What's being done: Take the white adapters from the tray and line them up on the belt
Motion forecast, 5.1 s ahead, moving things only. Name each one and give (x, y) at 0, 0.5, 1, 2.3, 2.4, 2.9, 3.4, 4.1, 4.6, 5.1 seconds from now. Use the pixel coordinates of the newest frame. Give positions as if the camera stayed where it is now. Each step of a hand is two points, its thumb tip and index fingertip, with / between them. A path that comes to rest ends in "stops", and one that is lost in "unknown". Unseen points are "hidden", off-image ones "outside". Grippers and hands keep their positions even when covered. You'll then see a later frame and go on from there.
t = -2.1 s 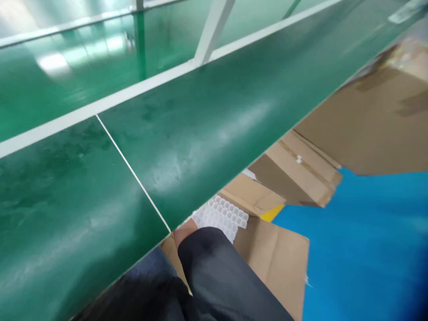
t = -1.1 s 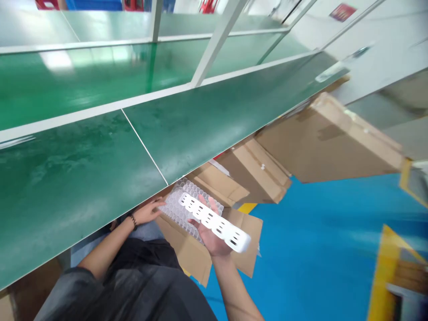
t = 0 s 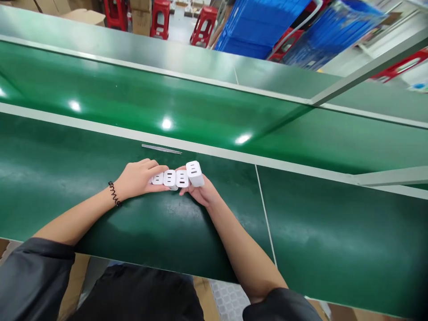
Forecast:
white USB adapter: hidden hidden hidden hidden hidden hidden (137, 175) (139, 184) (137, 180) (138, 178)
white USB adapter: (158, 179) (160, 184) (160, 185) hidden hidden hidden hidden (150, 185) stops
white USB adapter: (170, 178) (172, 185) (171, 186) (166, 188) (166, 189) (165, 188) (163, 192) (161, 188) stops
white USB adapter: (182, 178) (186, 184) (187, 184) (176, 185) (176, 185) (175, 188) (176, 191) (175, 191) (176, 194) hidden
white USB adapter: (195, 173) (201, 181) (203, 182) (191, 188) (192, 186) (193, 186) (191, 191) (185, 197) (185, 199) hidden
left hand: (169, 187)/(166, 170) (164, 192)/(162, 178) (174, 200)/(174, 167) (176, 193)/(176, 177) (176, 193)/(177, 176) (174, 195)/(178, 181) (180, 198)/(170, 186) (151, 199)/(151, 172) (143, 195)/(145, 167) (132, 194)/(137, 169)
right hand: (187, 174)/(179, 170) (198, 182)/(195, 172) (200, 184)/(195, 174) (190, 194)/(188, 183) (191, 193)/(189, 182) (194, 193)/(188, 178) (187, 203)/(185, 181) (168, 200)/(172, 179) (166, 199)/(158, 179) (148, 191)/(142, 173)

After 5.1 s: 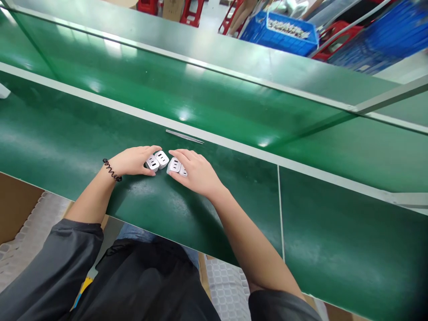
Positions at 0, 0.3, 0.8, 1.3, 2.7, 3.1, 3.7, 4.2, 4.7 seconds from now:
white USB adapter: (152, 162) (149, 161) (145, 160) (151, 164) (165, 163) (167, 168) (171, 175) (169, 176) (170, 179)
white USB adapter: (162, 159) (161, 159) (163, 160) (159, 158) (173, 164) (172, 171) (179, 179) stops
white USB adapter: (175, 165) (170, 165) hidden hidden (184, 165) (183, 172) (193, 182) stops
white USB adapter: (183, 170) hidden hidden hidden (193, 172) (195, 176) (207, 182) stops
white USB adapter: hidden hidden hidden hidden (200, 179) (202, 182) (210, 191) stops
white USB adapter: hidden hidden hidden (212, 178) (210, 184) (213, 187) (223, 197) stops
left hand: (155, 172)/(160, 151) (150, 171)/(155, 153) (144, 169)/(153, 151) (154, 177)/(158, 154) (178, 180)/(185, 151) (185, 182)/(184, 168) (179, 191)/(196, 165) (172, 191)/(193, 163) (183, 195)/(195, 173)
right hand: (171, 171)/(167, 154) (166, 165)/(153, 148) (161, 163)/(161, 157) (151, 169)/(155, 150) (192, 188)/(194, 169) (195, 190)/(193, 174) (218, 194)/(200, 176) (220, 208)/(204, 182) (216, 208)/(202, 178)

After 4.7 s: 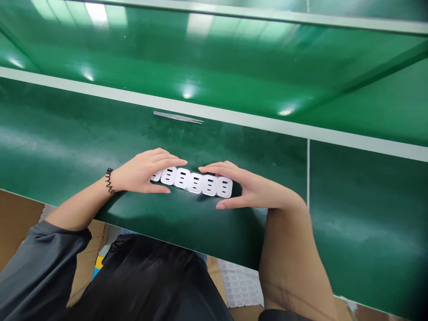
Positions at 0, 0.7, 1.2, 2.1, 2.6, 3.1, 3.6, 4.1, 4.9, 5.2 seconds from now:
white USB adapter: (156, 176) (159, 171) (155, 173) (155, 173) (156, 163) (154, 138) stops
white USB adapter: (182, 178) (182, 177) (182, 163) (164, 136) (167, 133) stops
white USB adapter: (195, 183) (195, 183) (195, 183) (195, 183) (193, 172) stops
white USB adapter: (210, 185) (211, 185) (213, 164) (217, 151) stops
left hand: (173, 193)/(187, 165) (173, 196)/(184, 181) (174, 200)/(187, 163) (135, 142)/(154, 137) (155, 172)/(161, 156) (154, 150)/(155, 130) (154, 150)/(156, 131) (154, 150)/(155, 129) (154, 152)/(156, 125) (156, 149)/(154, 130)
right hand: (215, 206)/(197, 169) (213, 206)/(197, 176) (214, 162)/(203, 152) (228, 153)/(224, 143) (200, 180)/(196, 171) (199, 179)/(196, 172) (199, 179)/(196, 171) (199, 179)/(198, 165) stops

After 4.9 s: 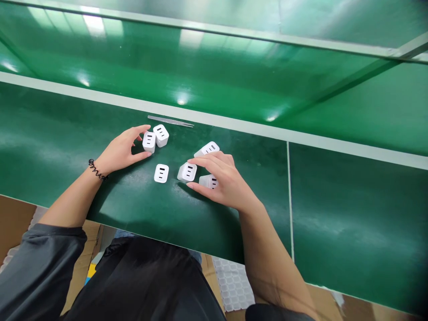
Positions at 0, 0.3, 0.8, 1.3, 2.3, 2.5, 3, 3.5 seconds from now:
white USB adapter: (161, 174) (161, 174) (162, 174) (162, 173) (161, 176) (161, 175) (162, 176) (157, 182)
white USB adapter: (187, 172) (187, 172) (175, 176) (176, 175) (174, 177) (175, 177) (174, 177) (166, 181)
white USB adapter: (209, 182) (209, 182) (210, 183) (193, 177) (188, 180) (188, 180) (187, 181) (179, 183)
left hand: (149, 154)/(150, 128) (150, 150)/(148, 132) (167, 195)/(178, 161) (171, 186)/(179, 160) (173, 187)/(180, 164) (172, 188)/(180, 164) (171, 191)/(180, 163) (174, 201)/(182, 167)
right hand: (189, 181)/(189, 165) (190, 179)/(190, 165) (200, 185)/(198, 165) (183, 185)/(183, 164) (185, 187)/(175, 170) (185, 187)/(175, 170) (183, 188)/(173, 170) (187, 192)/(179, 166)

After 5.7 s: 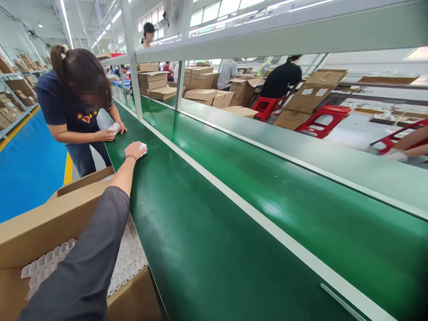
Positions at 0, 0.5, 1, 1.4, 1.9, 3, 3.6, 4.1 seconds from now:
white USB adapter: outside outside outside outside outside (124, 319) (34, 275) (24, 279)
white USB adapter: (140, 148) (139, 142) (135, 145) (132, 148) (128, 151) stops
white USB adapter: outside outside outside outside outside (125, 296) (36, 277) (33, 277)
white USB adapter: (142, 147) (141, 141) (138, 144) (136, 146) (133, 148) stops
white USB adapter: hidden hidden hidden outside outside (116, 281) (35, 282) (39, 274)
left hand: (147, 148)/(141, 145) (144, 143)/(139, 139) (213, 262)/(233, 240) unknown

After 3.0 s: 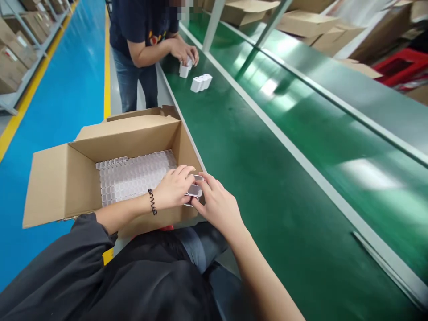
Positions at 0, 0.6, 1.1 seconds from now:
white USB adapter: (191, 202) (108, 171) (100, 173)
white USB adapter: (194, 191) (111, 172) (106, 173)
white USB adapter: (197, 178) (113, 175) (110, 173)
left hand: (189, 194)/(195, 184) (112, 169)/(106, 167) (109, 172)/(101, 172)
right hand: (195, 193)/(193, 183) (236, 196)/(239, 184) (234, 195)/(238, 179)

